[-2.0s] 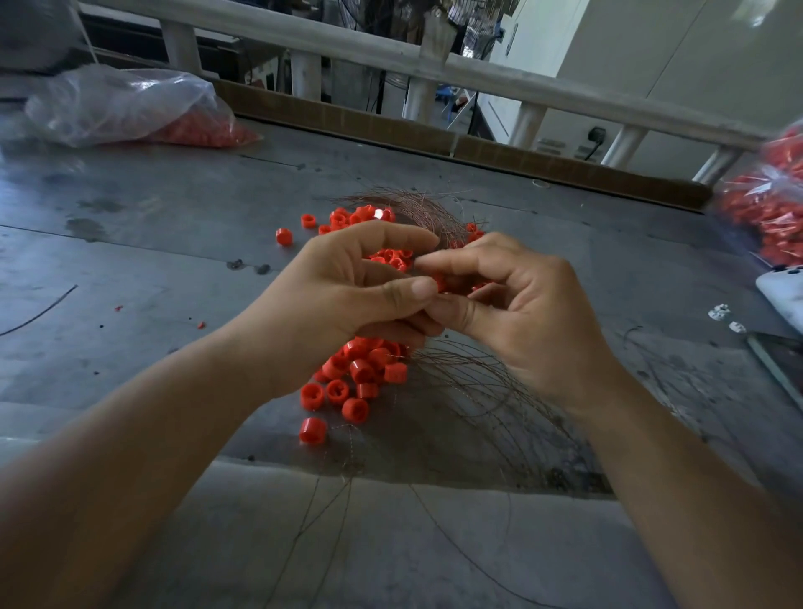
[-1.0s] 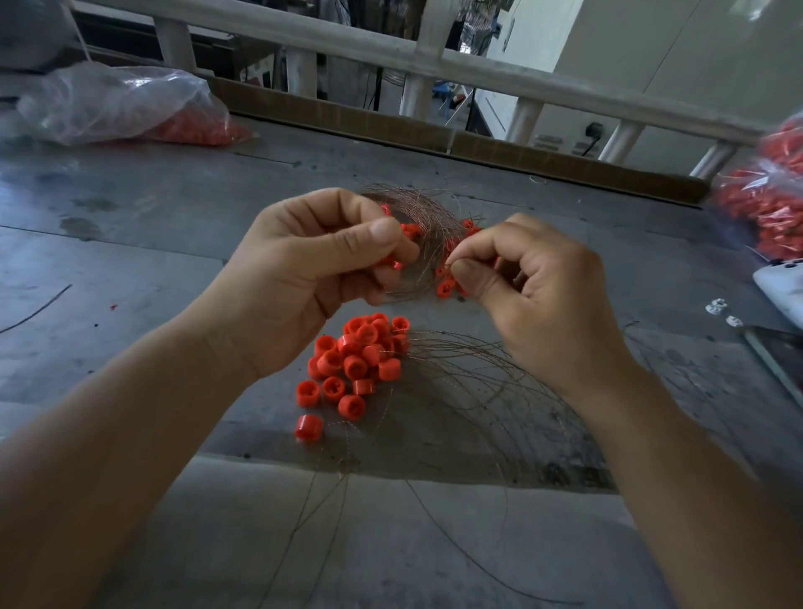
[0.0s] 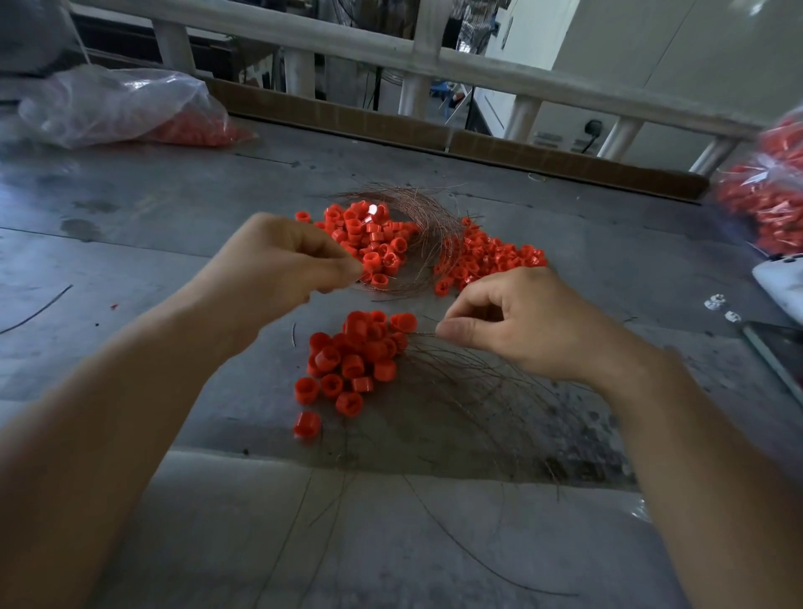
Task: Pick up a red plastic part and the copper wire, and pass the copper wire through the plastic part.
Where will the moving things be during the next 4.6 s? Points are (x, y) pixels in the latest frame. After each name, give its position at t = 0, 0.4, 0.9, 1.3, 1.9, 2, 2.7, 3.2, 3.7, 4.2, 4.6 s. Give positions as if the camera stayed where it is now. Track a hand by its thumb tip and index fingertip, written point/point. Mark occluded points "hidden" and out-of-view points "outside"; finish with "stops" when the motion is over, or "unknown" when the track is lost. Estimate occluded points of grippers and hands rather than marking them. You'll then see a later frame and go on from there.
red plastic cap: (279, 232) (279, 232) (312, 250) (341, 265) (388, 290) (387, 292) (387, 276) (404, 257) (410, 263) (419, 261) (418, 261)
thin copper wire: hidden hidden hidden hidden hidden (426, 289) (511, 192) (439, 257) (428, 268) stops
left hand: (362, 266)/(361, 273) (273, 233)/(271, 197) (291, 243)/(301, 229) (359, 260)/(372, 250) (401, 299)/(416, 278) (402, 303)/(415, 281) (392, 297)/(406, 261) (408, 291)/(417, 243) (414, 297)/(422, 252) (405, 285)/(429, 248) (402, 283)/(426, 247)
right hand: (423, 330)/(436, 334) (447, 277)/(456, 289) (467, 258)/(473, 275) (499, 231)/(498, 244) (438, 292)/(425, 277) (440, 288)/(432, 285) (518, 187)/(532, 148) (442, 249)/(442, 248) (432, 267)/(427, 266) (439, 264)/(434, 264) (434, 270)/(431, 267)

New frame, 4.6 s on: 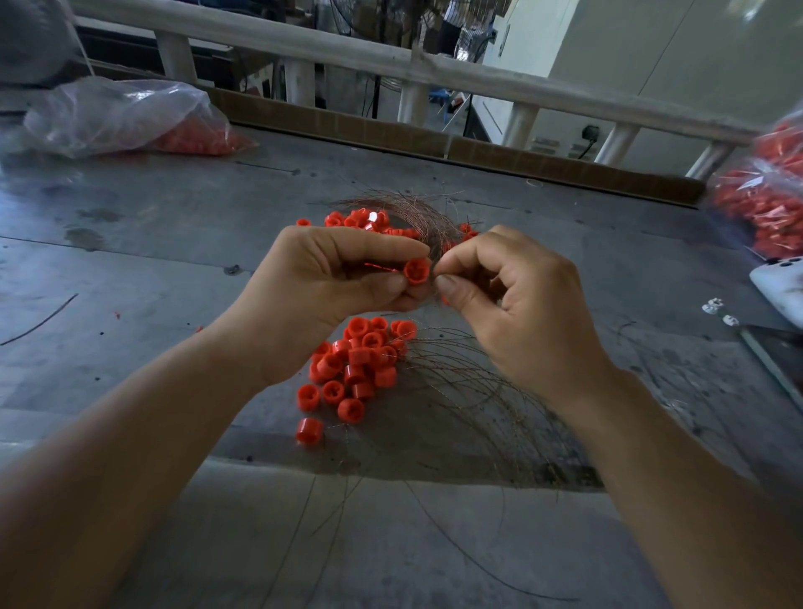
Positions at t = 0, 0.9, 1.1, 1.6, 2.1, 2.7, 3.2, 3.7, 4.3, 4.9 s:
thin copper wire: (433, 276) (443, 266) (447, 262) (440, 270) (441, 270) (440, 286) (463, 311) (461, 319) (460, 323) (455, 324)
small red plastic insert: hidden hidden hidden hidden hidden hidden (468, 295) (472, 292) (474, 254) (440, 266)
left hand: (402, 291)/(425, 255) (397, 290)/(429, 244) (395, 292)/(426, 243) (401, 296)/(429, 252) (397, 292)/(426, 259) (410, 298)/(438, 273) stops
right hand: (433, 277)/(430, 274) (439, 266)/(448, 257) (442, 261)/(453, 253) (434, 273)/(447, 262) (433, 273)/(446, 262) (408, 300)/(445, 270) (509, 249)/(511, 254) (471, 289)/(471, 279) (476, 256)/(466, 244) (432, 280)/(431, 259)

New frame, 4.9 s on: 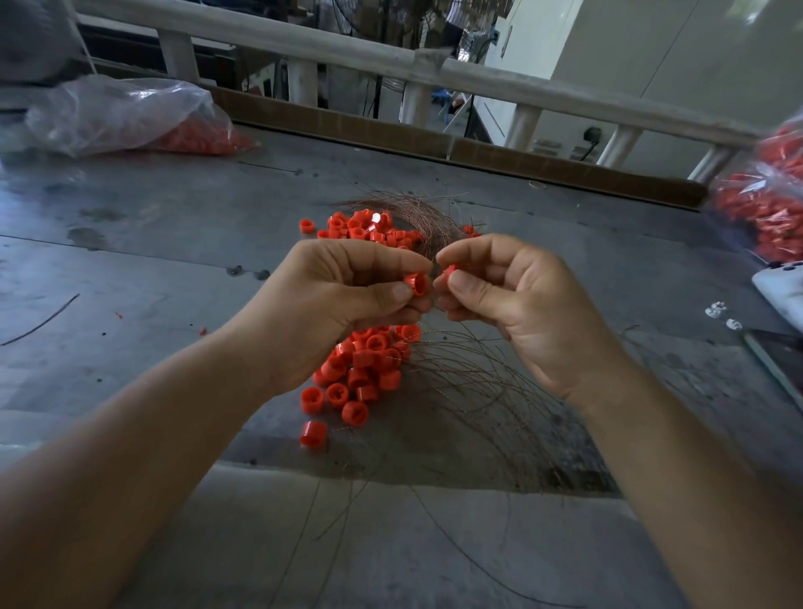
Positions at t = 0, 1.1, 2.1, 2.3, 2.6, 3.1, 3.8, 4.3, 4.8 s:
red plastic cap: (417, 284) (414, 293) (421, 293) (425, 287) (426, 293) (432, 301) (413, 285) (399, 274) (378, 305)
thin copper wire: (462, 329) (452, 348) hidden hidden hidden hidden hidden (433, 281) (432, 332)
small red plastic insert: (452, 274) (421, 296) (429, 297) (432, 291) hidden hidden hidden hidden hidden
left hand: (408, 301)/(440, 275) (411, 306)/(435, 288) (415, 308)/(441, 290) (418, 303)/(446, 288) (415, 307)/(442, 298) (428, 308)/(434, 261) (438, 311)/(444, 248) (398, 272)/(406, 241) (375, 328)/(376, 331)
right hand: (438, 284)/(437, 263) (414, 299)/(417, 250) (419, 299)/(415, 273) (421, 293)/(420, 269) (413, 299)/(417, 253) (402, 310)/(397, 295) (393, 314)/(394, 292) (431, 285)/(423, 281) (435, 329)/(428, 329)

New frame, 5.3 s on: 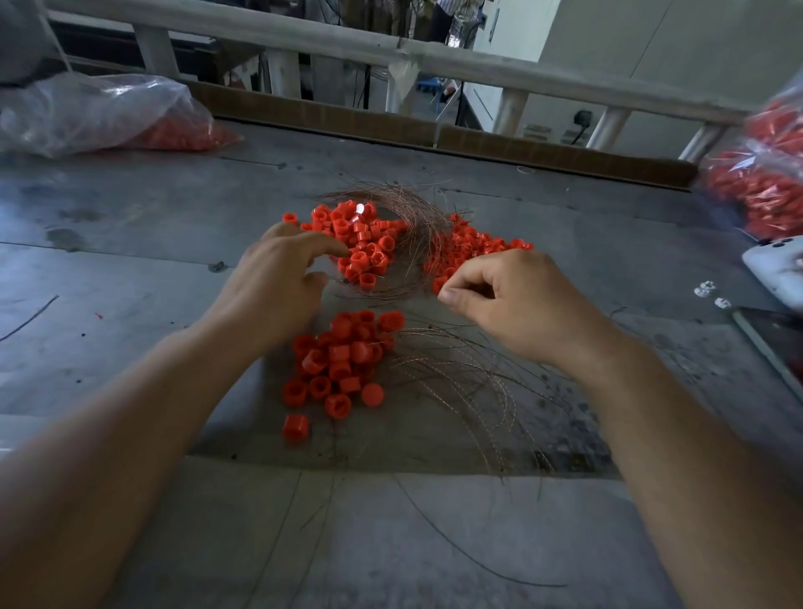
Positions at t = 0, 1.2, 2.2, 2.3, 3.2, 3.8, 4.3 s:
red plastic cap: hidden hidden (357, 257) (363, 262) (376, 268) (383, 272) (383, 265)
thin copper wire: hidden hidden (446, 233) (443, 236) (423, 253) stops
left hand: (318, 269)/(345, 243) (340, 260)/(354, 253) (373, 270)/(383, 241) (378, 279)/(389, 247) (390, 289)/(400, 257) (393, 301)/(399, 263) (381, 288)/(399, 246)
right hand: (435, 287)/(431, 296) (427, 294)/(406, 271) (455, 230)/(448, 222) (448, 233)/(443, 228) (430, 251)/(422, 249) (418, 254)/(417, 257) (422, 249)/(420, 253)

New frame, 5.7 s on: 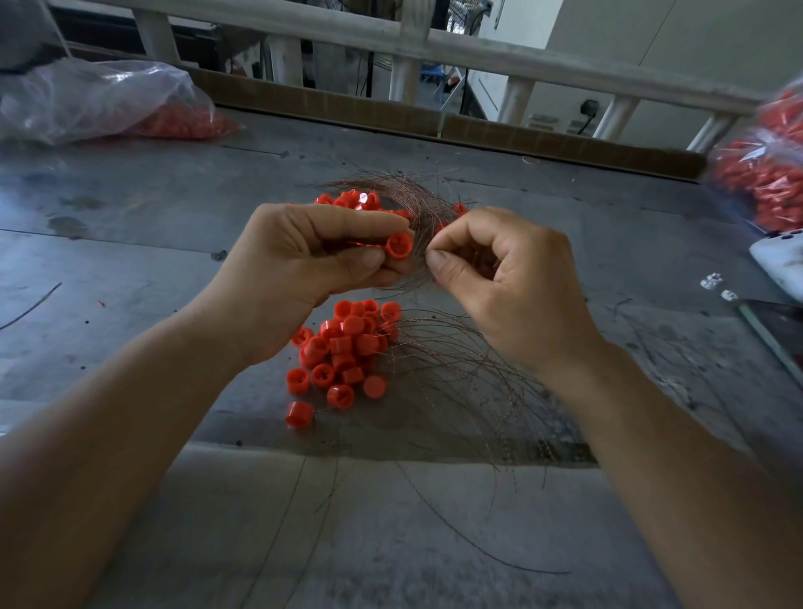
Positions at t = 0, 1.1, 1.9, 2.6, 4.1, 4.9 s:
red plastic cap: (399, 245) (400, 250) (398, 256) (396, 257) (396, 265) (401, 271)
thin copper wire: (424, 252) (421, 269) (450, 306) (450, 310) (429, 318) (434, 327)
small red plastic insert: hidden hidden (510, 269) (508, 269) (412, 260) (406, 271)
left hand: (377, 265)/(417, 222) (384, 273)/(419, 250) (380, 273)/(415, 254) (383, 272)/(413, 250) (386, 280)/(406, 252) (396, 286)/(422, 268)
right hand: (425, 252)/(424, 263) (394, 277)/(396, 278) (522, 256)/(508, 241) (503, 259)/(502, 265) (395, 275)/(402, 242) (395, 279)/(403, 233)

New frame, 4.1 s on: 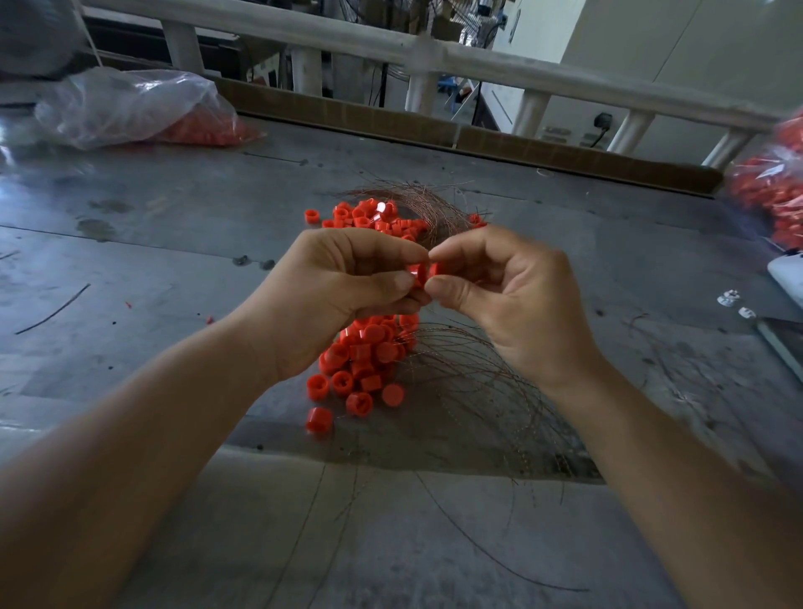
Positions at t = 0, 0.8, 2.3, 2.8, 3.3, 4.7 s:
red plastic cap: (417, 274) (422, 280) (431, 301) (415, 281) (398, 258) (375, 328)
thin copper wire: (449, 326) (454, 336) hidden hidden (438, 268) hidden
left hand: (408, 289)/(428, 262) (419, 294)/(444, 278) (447, 322)/(462, 252) (437, 304)/(452, 236) (399, 256)/(421, 228) (331, 254)/(363, 235)
right hand: (417, 284)/(425, 252) (416, 288)/(425, 243) (416, 304)/(412, 297) (399, 308)/(406, 291) (438, 266)/(431, 260) (451, 290)/(457, 304)

